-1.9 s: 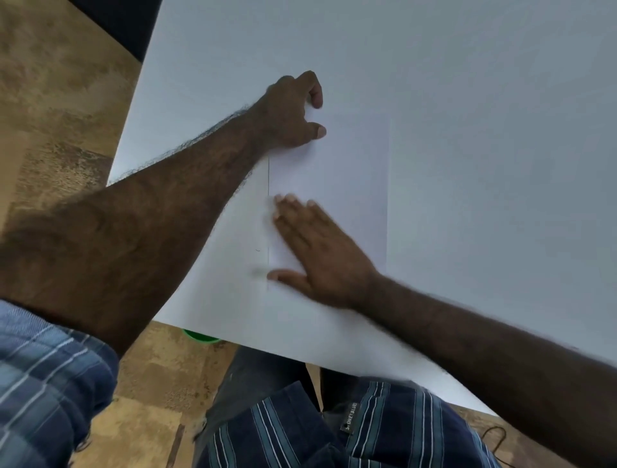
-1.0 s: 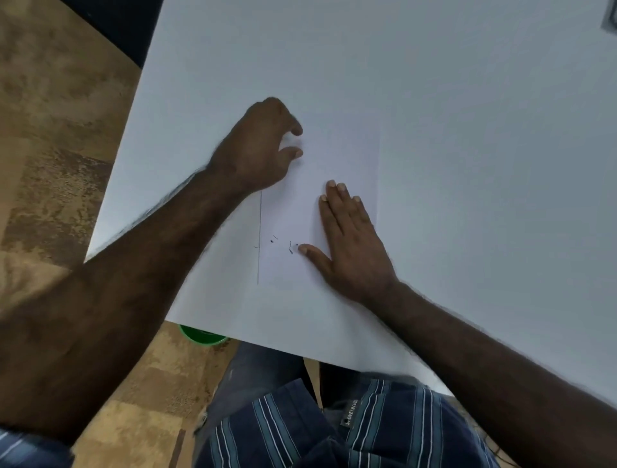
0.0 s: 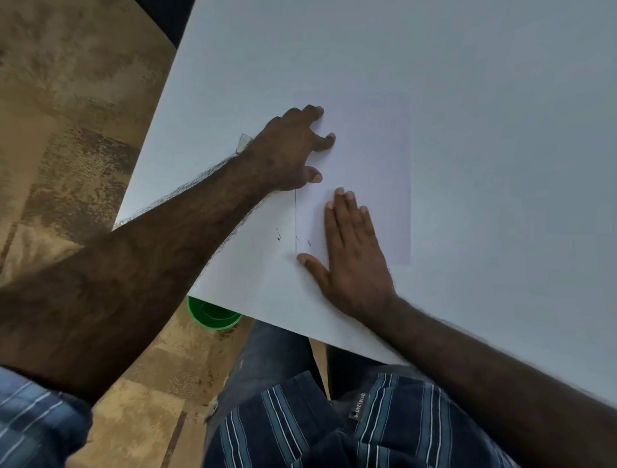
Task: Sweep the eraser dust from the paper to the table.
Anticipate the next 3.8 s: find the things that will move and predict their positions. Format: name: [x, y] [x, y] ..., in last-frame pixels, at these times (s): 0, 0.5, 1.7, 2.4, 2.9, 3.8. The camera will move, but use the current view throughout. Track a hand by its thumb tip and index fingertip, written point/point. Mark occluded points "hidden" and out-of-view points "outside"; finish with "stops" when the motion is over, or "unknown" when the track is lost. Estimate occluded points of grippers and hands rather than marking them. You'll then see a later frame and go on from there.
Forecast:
dark eraser dust: [294, 238] hidden [258, 243] stops
left hand: [325, 176]/[334, 131] [325, 175]/[333, 132] [326, 175]/[336, 133] [326, 177]/[334, 133] [326, 175]/[334, 130] [311, 163]/[308, 136]
right hand: [304, 251]/[335, 201] [235, 296]/[256, 236] [249, 305]/[277, 242] [248, 303]/[279, 242] [250, 297]/[277, 236] [357, 224]/[369, 192]

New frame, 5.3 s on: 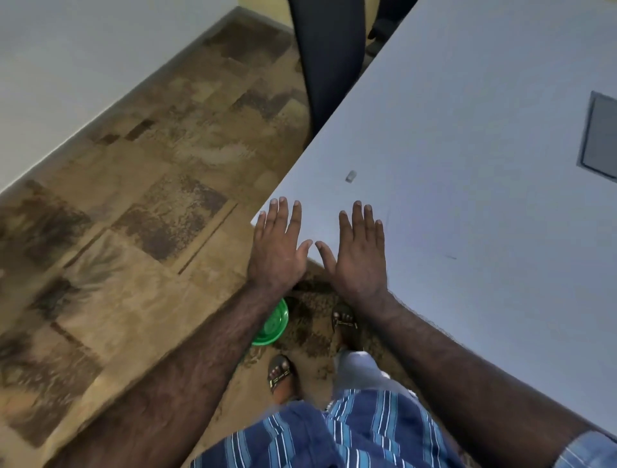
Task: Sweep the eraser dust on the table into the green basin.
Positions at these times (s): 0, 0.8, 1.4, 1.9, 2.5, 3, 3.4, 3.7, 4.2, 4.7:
green plastic basin: [269, 322] [269, 322] [269, 322] [259, 314] [267, 317] [278, 322] [288, 327] [303, 317] [318, 314] [322, 306]
dark eraser dust: [353, 231] [353, 231] [353, 231] [353, 231] [353, 231] [353, 231] [353, 231] [353, 231] [353, 231] [347, 243]
left hand: [309, 239]/[293, 202] [237, 326]/[220, 308] [249, 334]/[233, 324] [249, 333]/[240, 335] [247, 327]/[244, 336] [253, 334]/[251, 332] [260, 335]/[258, 332] [273, 322]/[273, 322] [285, 320]/[285, 318] [291, 310]/[292, 308]
right hand: [322, 240]/[347, 211] [266, 329]/[264, 299] [275, 328]/[267, 304] [273, 327]/[272, 303] [272, 313]/[288, 306] [290, 320]/[301, 310] [295, 318]/[304, 293] [318, 290]/[322, 263] [346, 239]/[367, 203] [343, 290]/[343, 242]

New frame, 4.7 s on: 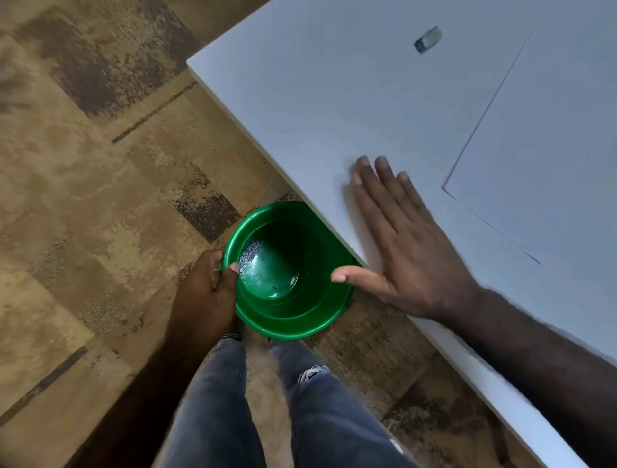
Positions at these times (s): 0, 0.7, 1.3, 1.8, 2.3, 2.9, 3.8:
green plastic basin: [288, 270] [293, 266] [288, 263] [290, 262] [300, 264] [282, 262] [208, 255]
dark eraser dust: [370, 178] [340, 207] hidden hidden hidden hidden hidden
left hand: [234, 262]/[236, 257] [240, 255]/[243, 252] [240, 254]/[242, 250] [243, 252]/[244, 247] [247, 254]/[250, 248] [226, 255]/[232, 249] [170, 255]/[172, 253]
right hand: [334, 266]/[365, 173] [326, 275]/[352, 179] [299, 328]/[313, 229] [291, 318]/[314, 223] [374, 155]/[426, 95] [251, 322]/[271, 249] [239, 273]/[252, 240]

